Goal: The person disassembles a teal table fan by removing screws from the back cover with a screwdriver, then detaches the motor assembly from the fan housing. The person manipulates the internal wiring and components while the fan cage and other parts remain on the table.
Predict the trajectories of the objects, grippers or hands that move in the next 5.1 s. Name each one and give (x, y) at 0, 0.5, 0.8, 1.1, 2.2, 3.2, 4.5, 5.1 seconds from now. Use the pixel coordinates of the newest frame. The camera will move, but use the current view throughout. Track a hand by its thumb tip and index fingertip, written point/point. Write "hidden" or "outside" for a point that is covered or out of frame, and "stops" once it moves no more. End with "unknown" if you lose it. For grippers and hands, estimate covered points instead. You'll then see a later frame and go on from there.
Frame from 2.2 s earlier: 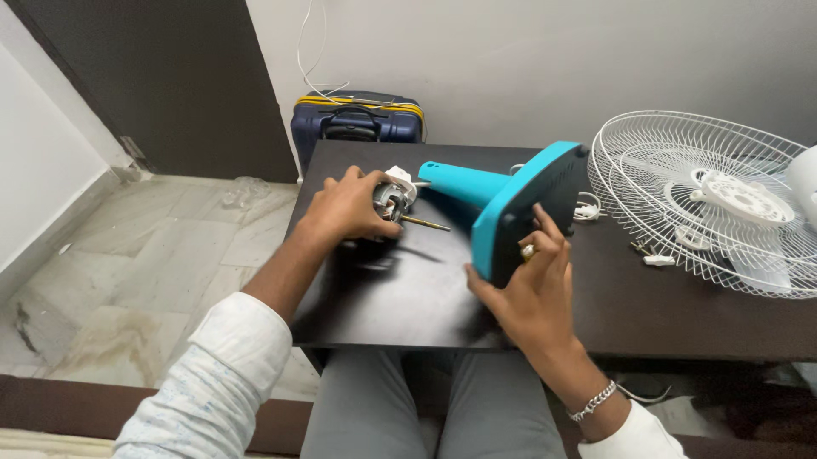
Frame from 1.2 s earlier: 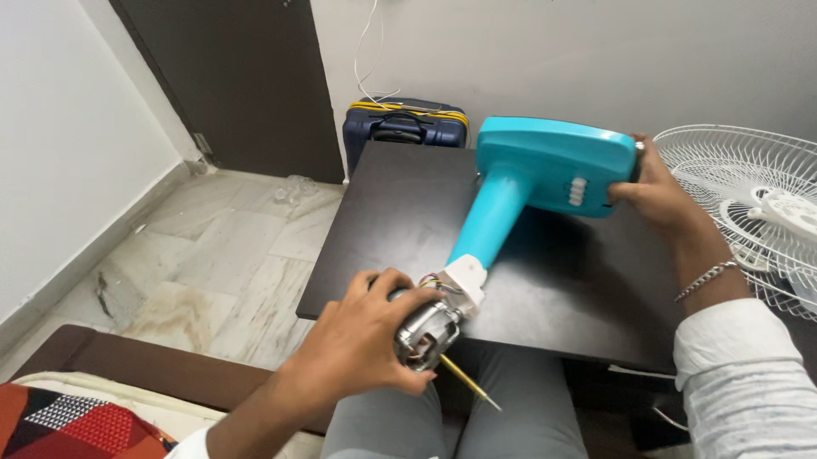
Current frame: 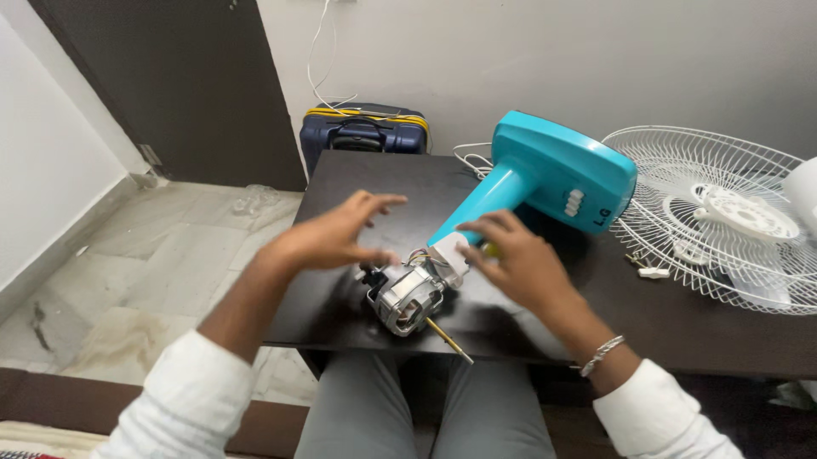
teal fan stand: (526, 177) (526, 177) (526, 177) (526, 177) (526, 177) (504, 166) (458, 165) (458, 165)
yellow screwdriver: (492, 250) (448, 293) (416, 343) (405, 350) (478, 278) (596, 166) (580, 229) (513, 287)
white power cord with plug: (475, 161) (475, 161) (475, 161) (405, 179) (416, 200) (391, 202) stops
left hand: (395, 266)/(404, 201) (371, 174)/(387, 157) (373, 160)/(385, 148) (412, 197)/(416, 178) (380, 243)/(389, 236) (460, 232)/(437, 203) (366, 202)/(358, 184) (419, 236)/(399, 206)
right hand: (461, 250)/(464, 227) (414, 314)/(418, 263) (387, 363)/(385, 307) (379, 374)/(375, 316) (455, 298)/(441, 256) (556, 192)/(585, 151) (564, 227)/(585, 193) (482, 302)/(511, 295)

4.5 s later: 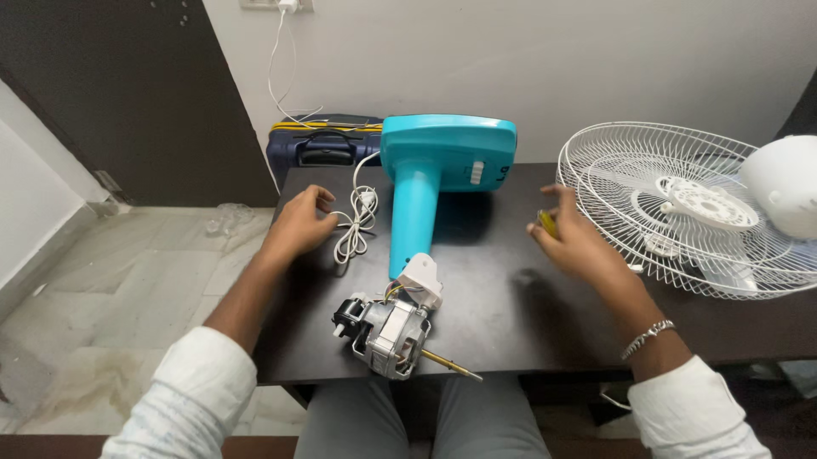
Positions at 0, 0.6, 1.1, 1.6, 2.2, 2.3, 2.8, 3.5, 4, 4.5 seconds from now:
teal fan stand: (426, 173) (426, 173) (431, 167) (418, 151) (376, 159) (366, 163) (322, 202) (324, 214) stops
fan motor with white bracket: (393, 334) (393, 334) (386, 328) (386, 338) (458, 321) (476, 312) (498, 275) (504, 262) (503, 259) (503, 251)
yellow screwdriver: (548, 224) (488, 287) (401, 321) (398, 336) (472, 302) (487, 293) (509, 259) (516, 247) (514, 246) (574, 219)
white power cord with plug: (356, 222) (356, 222) (356, 222) (356, 222) (356, 222) (356, 222) (356, 222) (337, 253) (271, 342) (271, 342)
left hand: (337, 214)/(328, 196) (393, 243)/(371, 214) (420, 234)/(411, 230) (408, 198)/(404, 213) (400, 202)/(397, 213) (402, 207)/(400, 215) (407, 228)/(403, 230) (325, 296)/(335, 277) (380, 308)/(385, 255) (434, 271)/(448, 213)
right hand: (533, 224)/(550, 189) (460, 305)/(487, 295) (364, 383)/(405, 295) (388, 378)/(399, 324) (488, 349)/(444, 284) (507, 339)/(456, 280) (524, 275)/(480, 255) (519, 236)/(507, 249) (519, 234)/(511, 244) (564, 236)/(566, 215)

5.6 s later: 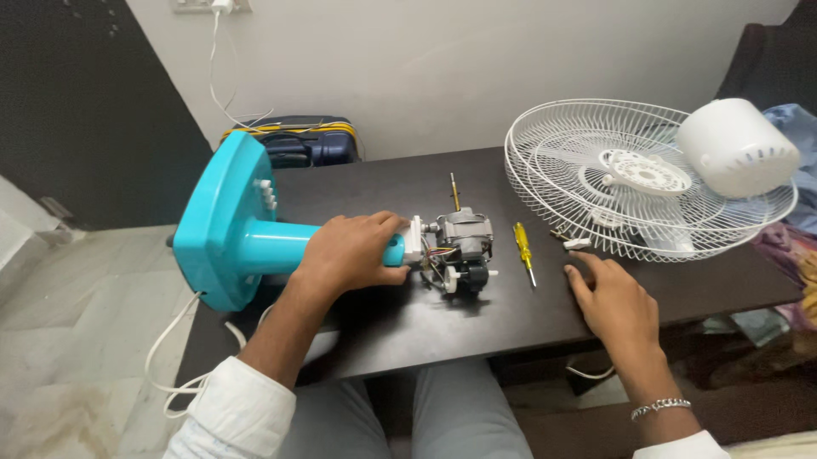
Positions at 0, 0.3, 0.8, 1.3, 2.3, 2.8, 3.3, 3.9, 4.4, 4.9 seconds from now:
teal fan stand: (253, 240) (253, 240) (253, 240) (253, 240) (253, 240) (253, 240) (253, 240) (248, 233) (219, 242) (231, 251)
fan motor with white bracket: (460, 247) (460, 247) (460, 247) (460, 247) (460, 247) (460, 247) (460, 247) (456, 244) (472, 232) (473, 242)
white wing-knob screw: (577, 244) (577, 244) (579, 247) (587, 250) (585, 281) (523, 224) (484, 196) (432, 204) (454, 195) (447, 200)
left hand: (402, 271)/(400, 226) (400, 270)/(399, 224) (403, 270)/(400, 224) (403, 270)/(401, 225) (416, 262)/(416, 213) (523, 398)/(532, 337) (359, 267)/(370, 260) (350, 237)/(363, 238) (335, 263)/(334, 232) (346, 275)/(342, 243)
right hand: (566, 268)/(574, 249) (560, 262)/(573, 243) (563, 264)/(577, 249) (573, 269)/(591, 258) (582, 284)/(587, 277) (568, 202)/(548, 190) (436, 238)/(456, 202) (434, 248)/(441, 220) (454, 238)/(461, 210) (453, 267)/(455, 227)

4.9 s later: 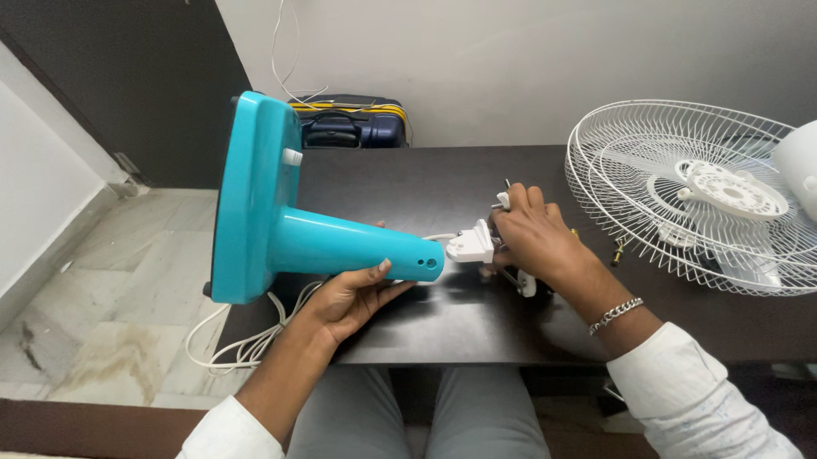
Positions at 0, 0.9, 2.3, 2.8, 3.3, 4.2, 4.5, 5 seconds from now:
white wing-knob screw: (503, 200) (491, 259) (484, 265) (476, 267) (474, 262) (472, 258) (473, 257) (487, 248)
left hand: (387, 263)/(386, 230) (380, 256)/(389, 226) (387, 265)/(398, 232) (388, 255)/(405, 248) stops
right hand: (494, 268)/(502, 227) (442, 289)/(445, 262) (480, 270)/(455, 269) (462, 269)/(454, 266) (466, 263)/(443, 261) (461, 262)/(447, 260) (461, 259)/(447, 259) (476, 262)/(478, 254)

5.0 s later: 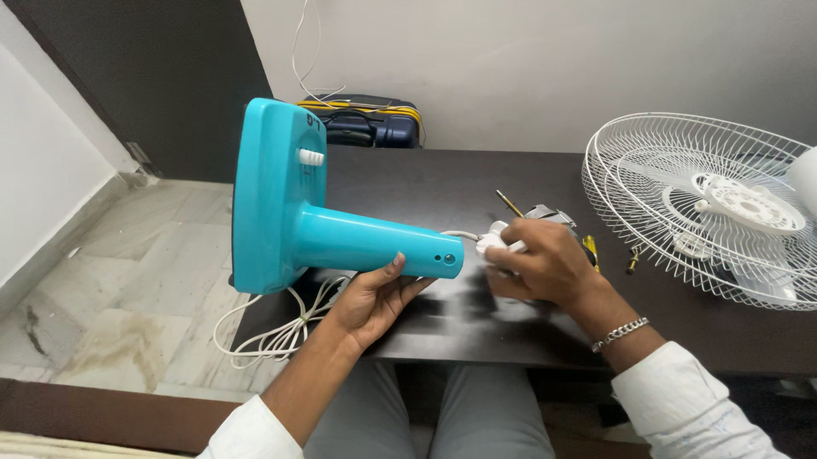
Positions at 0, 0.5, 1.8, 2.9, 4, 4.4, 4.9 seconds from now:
white wing-knob screw: (502, 250) (460, 259) (428, 258) (437, 263) stops
right hand: (490, 263)/(492, 256) (466, 274)/(466, 244) (434, 274)/(438, 255) (428, 302)/(458, 251) (627, 271)/(624, 257) (634, 285)/(640, 272) (612, 278)/(620, 272)

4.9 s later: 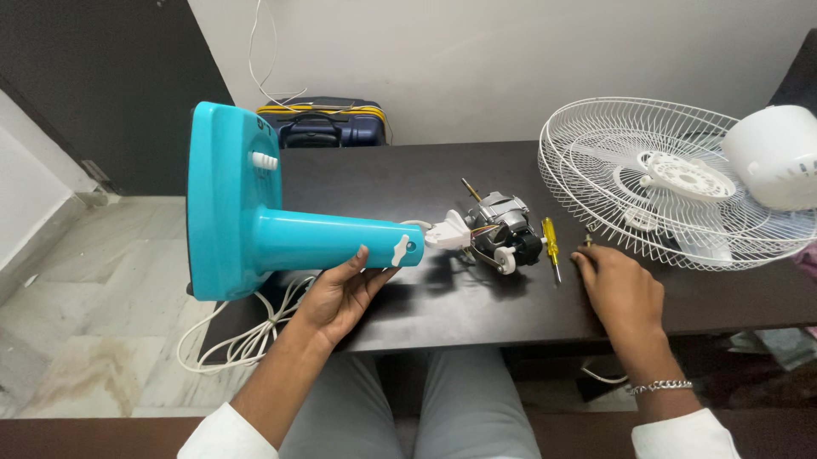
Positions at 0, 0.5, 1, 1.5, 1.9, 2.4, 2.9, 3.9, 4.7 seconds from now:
teal fan stand: (260, 232) (261, 231) (293, 207) (299, 218) stops
white wing-knob screw: (401, 250) (397, 252) (405, 240) (407, 267) stops
brass bolt: (587, 242) (560, 244) (468, 242) (475, 237) (464, 244) (410, 305) (404, 299) stops
left hand: (363, 247)/(376, 242) (362, 248)/(376, 242) (364, 255)/(372, 244) (372, 271)/(382, 266) (370, 292)/(361, 301) (405, 310)/(414, 295) (405, 305)/(409, 286) (413, 299)/(402, 301) (408, 292)/(401, 302)
right hand: (576, 259)/(583, 252) (562, 252)/(574, 244) (480, 247)/(480, 230) (483, 243)/(484, 229) (476, 254)/(475, 237) (426, 304)/(421, 296) (425, 303)/(422, 292) (425, 306)/(424, 296) (421, 309)/(420, 298)

